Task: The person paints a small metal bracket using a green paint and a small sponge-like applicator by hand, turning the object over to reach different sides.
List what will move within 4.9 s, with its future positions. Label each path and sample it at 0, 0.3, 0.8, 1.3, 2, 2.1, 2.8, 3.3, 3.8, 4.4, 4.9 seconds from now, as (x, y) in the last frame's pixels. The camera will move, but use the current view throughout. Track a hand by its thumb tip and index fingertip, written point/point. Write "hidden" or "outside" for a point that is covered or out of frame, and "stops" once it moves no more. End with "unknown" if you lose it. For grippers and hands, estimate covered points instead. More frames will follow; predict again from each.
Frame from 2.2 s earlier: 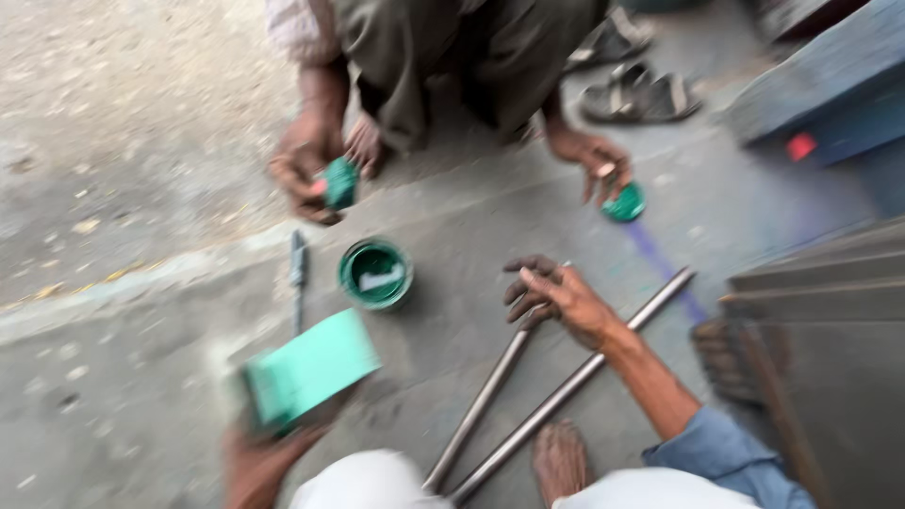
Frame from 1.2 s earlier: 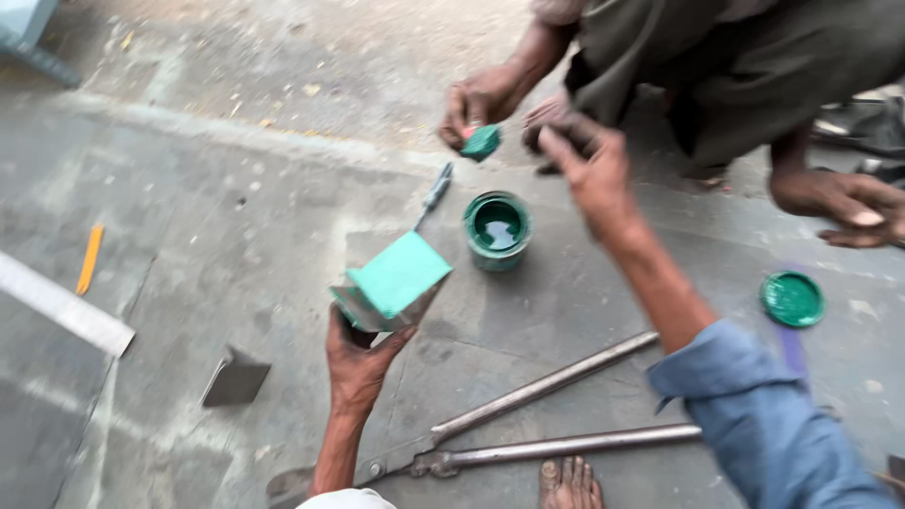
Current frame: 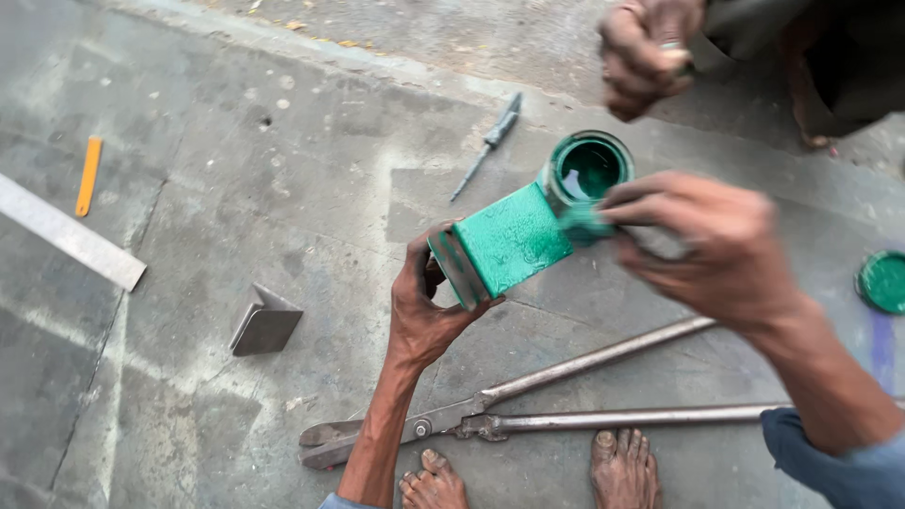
green-painted metal bracket: (501, 246) (510, 266) (503, 265) (491, 267) (479, 273) (472, 275) (494, 275) (495, 287) (487, 278) (496, 277) (490, 286)
green paint-soaked sponge: (584, 223) (556, 210) (588, 290) (561, 303) (497, 268) (468, 274) (531, 340) (550, 205) (524, 361) (540, 341) (583, 226)
left hand: (500, 303)/(453, 230) (505, 314)/(461, 238) (496, 300)/(449, 248) (490, 303)/(441, 254) (484, 305)/(435, 261) (487, 306)/(435, 263) (491, 308)/(441, 264) (487, 317)/(442, 271) (488, 313)/(437, 264) (492, 317)/(445, 265) (488, 320)/(439, 270)
right hand: (623, 228)/(624, 206) (596, 212)/(573, 183) (615, 286)/(600, 260) (588, 293)/(574, 275) (544, 283)/(536, 259) (523, 286)/(513, 262) (556, 342)/(544, 309) (570, 220)/(565, 199) (552, 353)/(536, 325) (564, 342)/(552, 312) (603, 215)/(601, 199)

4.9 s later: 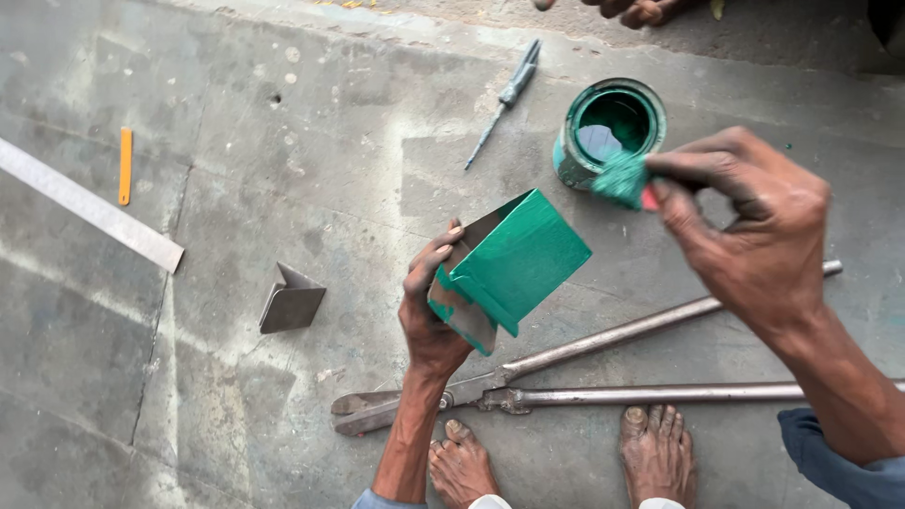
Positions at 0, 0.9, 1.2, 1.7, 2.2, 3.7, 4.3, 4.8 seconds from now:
green-painted metal bracket: (508, 267) (505, 263) (499, 274) (499, 278) (508, 269) (531, 299) (533, 316) (538, 316)
green paint-soaked sponge: (625, 181) (585, 284) (529, 241) (515, 276) (582, 349) (503, 267) (514, 271) (523, 276)
left hand: (509, 301)/(448, 254) (507, 296)/(443, 254) (510, 298)/(448, 257) (513, 302)/(451, 261) (514, 304)/(446, 260) (460, 338)/(512, 295) (459, 325)/(536, 317) (465, 338)/(535, 320)
right hand: (638, 187)/(635, 167) (608, 298)/(600, 272) (575, 268)/(566, 242) (556, 301)/(547, 269) (604, 366)/(589, 333) (534, 261)/(532, 252) (603, 304)/(510, 283) (616, 291)/(531, 274)

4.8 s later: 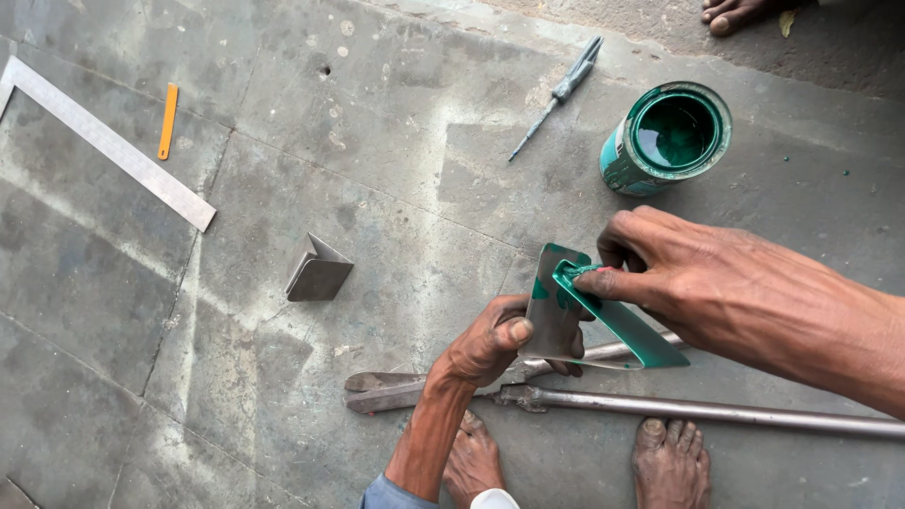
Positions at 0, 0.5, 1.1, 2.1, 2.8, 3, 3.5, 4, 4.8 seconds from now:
green-painted metal bracket: (587, 317) (564, 299) (604, 156) (606, 170) (599, 173) (602, 171) (608, 172) (603, 164) (602, 166)
green paint-soaked sponge: (574, 274) (649, 261) (714, 129) (730, 108) (703, 136) (704, 128) (622, 122) (632, 142) (740, 136)
left hand: (515, 329)/(577, 321) (489, 304)/(546, 292) (546, 117)/(586, 165) (565, 142)/(590, 194) (558, 141)/(588, 190) (559, 141)/(592, 188) (565, 140)/(596, 180) (558, 141)/(591, 185) (553, 140)/(593, 181)
right hand: (672, 300)/(583, 273) (714, 282)/(644, 258) (761, 158)/(741, 130) (801, 127)/(736, 117) (754, 136)/(708, 124) (763, 144)/(732, 123) (668, 148)/(639, 108) (689, 180)/(641, 140) (803, 140)/(750, 131)

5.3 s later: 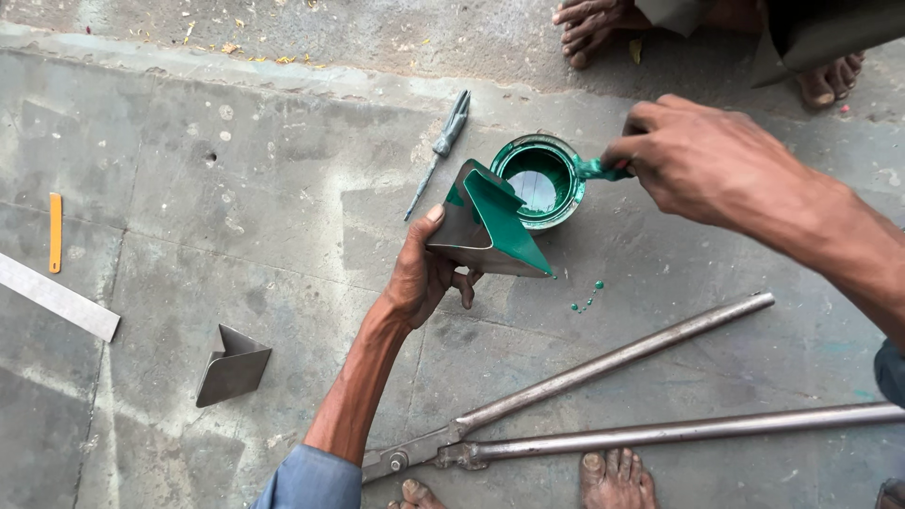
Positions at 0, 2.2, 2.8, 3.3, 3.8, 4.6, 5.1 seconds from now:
green-painted metal bracket: (485, 225) hidden hidden (307, 348) (341, 293) (498, 258) (508, 262)
green paint-soaked sponge: (601, 170) (530, 18) stops
small pink-red sponge: hidden hidden outside outside (697, 244) (519, 214) (499, 213)
right hand: (640, 163)/(610, 156) outside outside (585, 257)/(567, 241) (545, 235)/(524, 206) (552, 229)/(540, 194) (530, 226)/(517, 204)

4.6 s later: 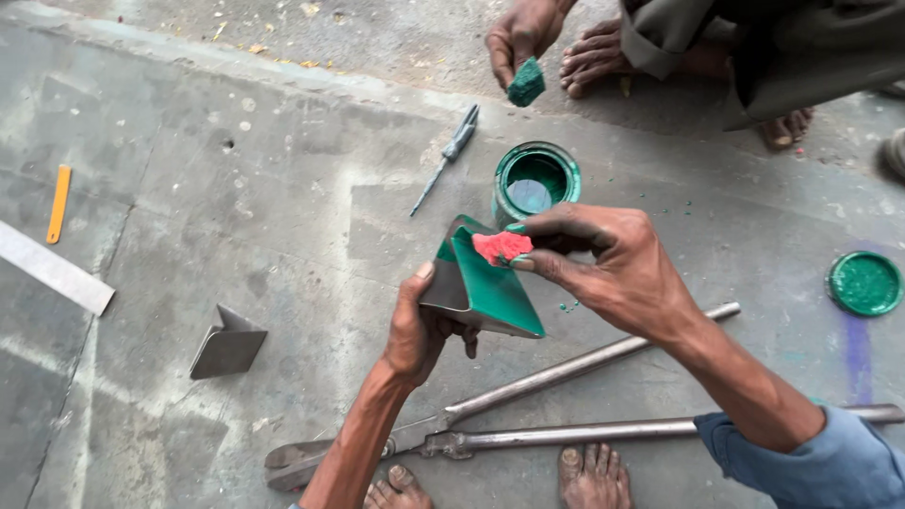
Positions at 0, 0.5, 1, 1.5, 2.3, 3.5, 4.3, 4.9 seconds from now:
green-painted metal bracket: (479, 281) (488, 286) (475, 270) (494, 279) (497, 270) (473, 278) (474, 280) (465, 265)
small pink-red sponge: (501, 247) (484, 244) (556, 246) (505, 235) (534, 248) (572, 207) (485, 265) (589, 197)
left hand: (419, 265)/(475, 292) (428, 267)/(481, 296) (419, 258)/(481, 286) (438, 258)/(494, 289) (439, 255)/(493, 291) (425, 313)/(457, 272) (484, 334)/(453, 241) (456, 320)/(420, 240)
right hand: (527, 264)/(521, 233) (509, 258)/(500, 238) (578, 261)/(569, 242) (529, 247)/(519, 223) (558, 262)/(541, 241) (595, 223)/(582, 201) (524, 296)/(502, 273) (605, 227)/(598, 194)

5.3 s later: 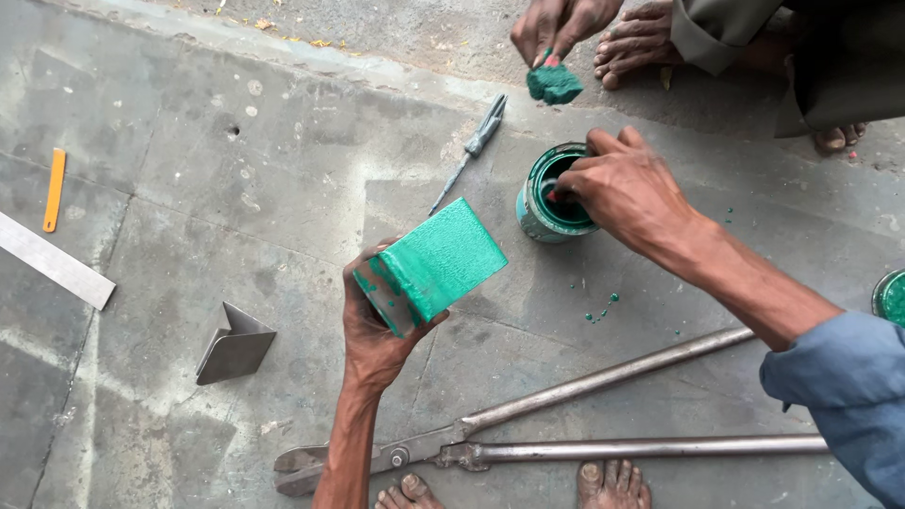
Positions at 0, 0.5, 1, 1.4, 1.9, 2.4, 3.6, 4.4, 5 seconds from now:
green-painted metal bracket: (431, 266) (488, 240) (531, 245) (532, 259) (526, 258) (527, 257) (532, 263) (534, 266) (530, 246)
small pink-red sponge: (554, 195) (650, 181) (545, 244) (546, 217) (531, 238) (541, 284) (551, 243) (578, 228) (563, 307)
left hand: (450, 321)/(392, 253) (497, 301)/(447, 234) (533, 293)/(493, 220) (530, 299)/(493, 223) (532, 304)/(496, 226) (532, 309)/(495, 228) (526, 311)/(494, 233) (528, 309)/(496, 233) (529, 292)/(485, 224)
right hand: (574, 196)/(565, 186) (670, 180)/(661, 167) (589, 273)/(576, 245) (597, 241)/(574, 217) (587, 256)/(556, 245) (592, 285)/(551, 282) (594, 261)/(572, 253) (626, 244)/(603, 232) (593, 320)/(582, 298)

